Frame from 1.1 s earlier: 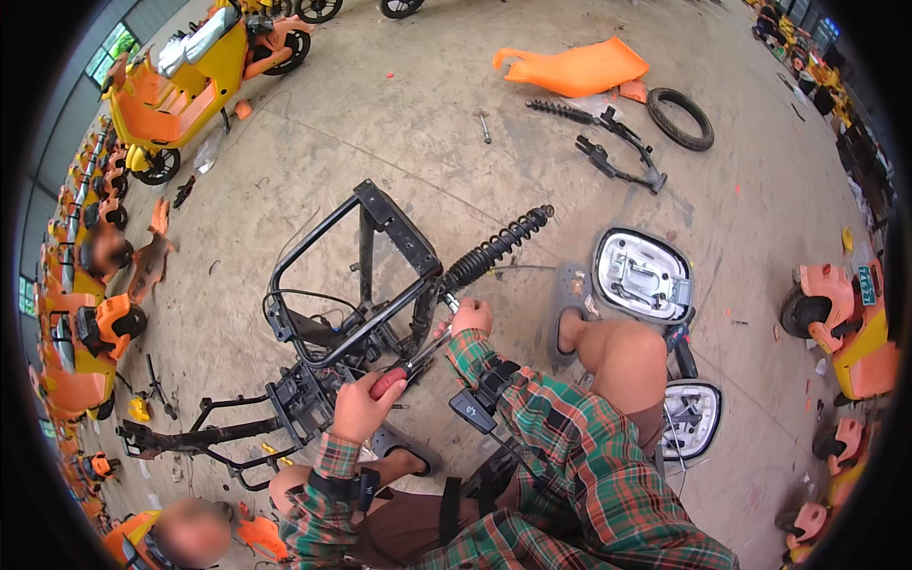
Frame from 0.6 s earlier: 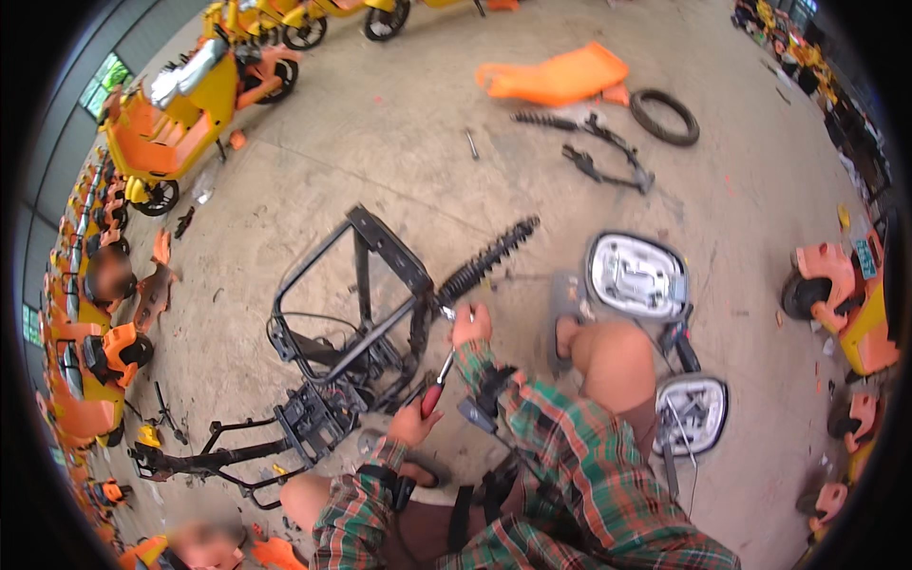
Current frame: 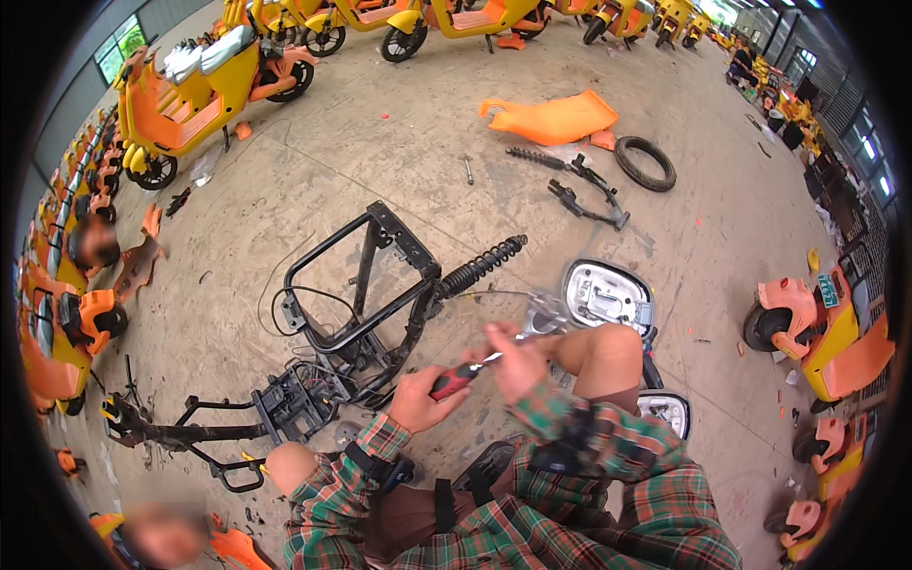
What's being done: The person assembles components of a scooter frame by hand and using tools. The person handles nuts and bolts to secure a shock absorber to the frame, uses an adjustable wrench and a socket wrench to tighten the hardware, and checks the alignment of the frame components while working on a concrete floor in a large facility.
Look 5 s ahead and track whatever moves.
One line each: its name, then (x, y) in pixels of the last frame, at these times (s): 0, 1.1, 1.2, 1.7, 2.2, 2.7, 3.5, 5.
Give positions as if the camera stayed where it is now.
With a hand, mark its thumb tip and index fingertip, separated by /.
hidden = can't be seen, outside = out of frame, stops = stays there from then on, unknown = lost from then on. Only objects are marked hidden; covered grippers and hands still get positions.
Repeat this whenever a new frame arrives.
black scooter frame with shock absorber: (339, 373) (312, 380) (304, 388) (304, 402) (322, 374) (307, 343) (332, 386) (236, 358)
left hand: (453, 391)/(439, 377) (354, 325)/(350, 327) (361, 324)/(359, 325) (379, 339)/(362, 317) (381, 360)/(359, 339) (390, 380)/(377, 365) (236, 512)/(241, 510) (346, 374)/(350, 346)
right hand: (490, 324)/(483, 324) (617, 424)/(625, 417) (629, 403)/(639, 393) (526, 353)/(511, 344) (444, 239)/(448, 261) (445, 239)/(443, 254) (427, 234)/(453, 224) (245, 286)/(277, 261)

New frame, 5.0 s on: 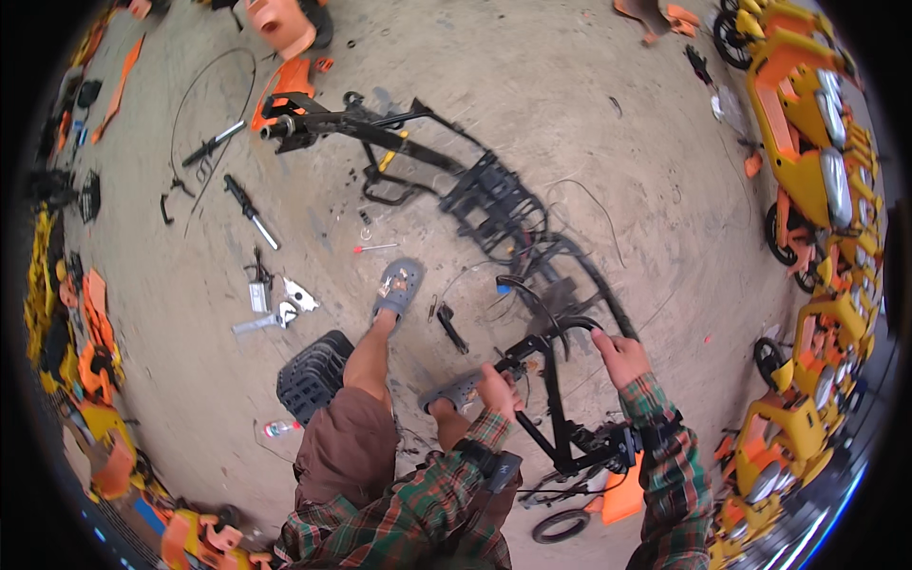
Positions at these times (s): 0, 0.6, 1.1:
black scooter frame with shock absorber: (530, 254) (595, 203) (566, 256)
left hand: (484, 360)/(507, 381) (549, 331)/(548, 349) (431, 365)/(435, 367)
right hand: (595, 335)/(604, 356) (608, 359)/(626, 368) (468, 391)/(484, 397)

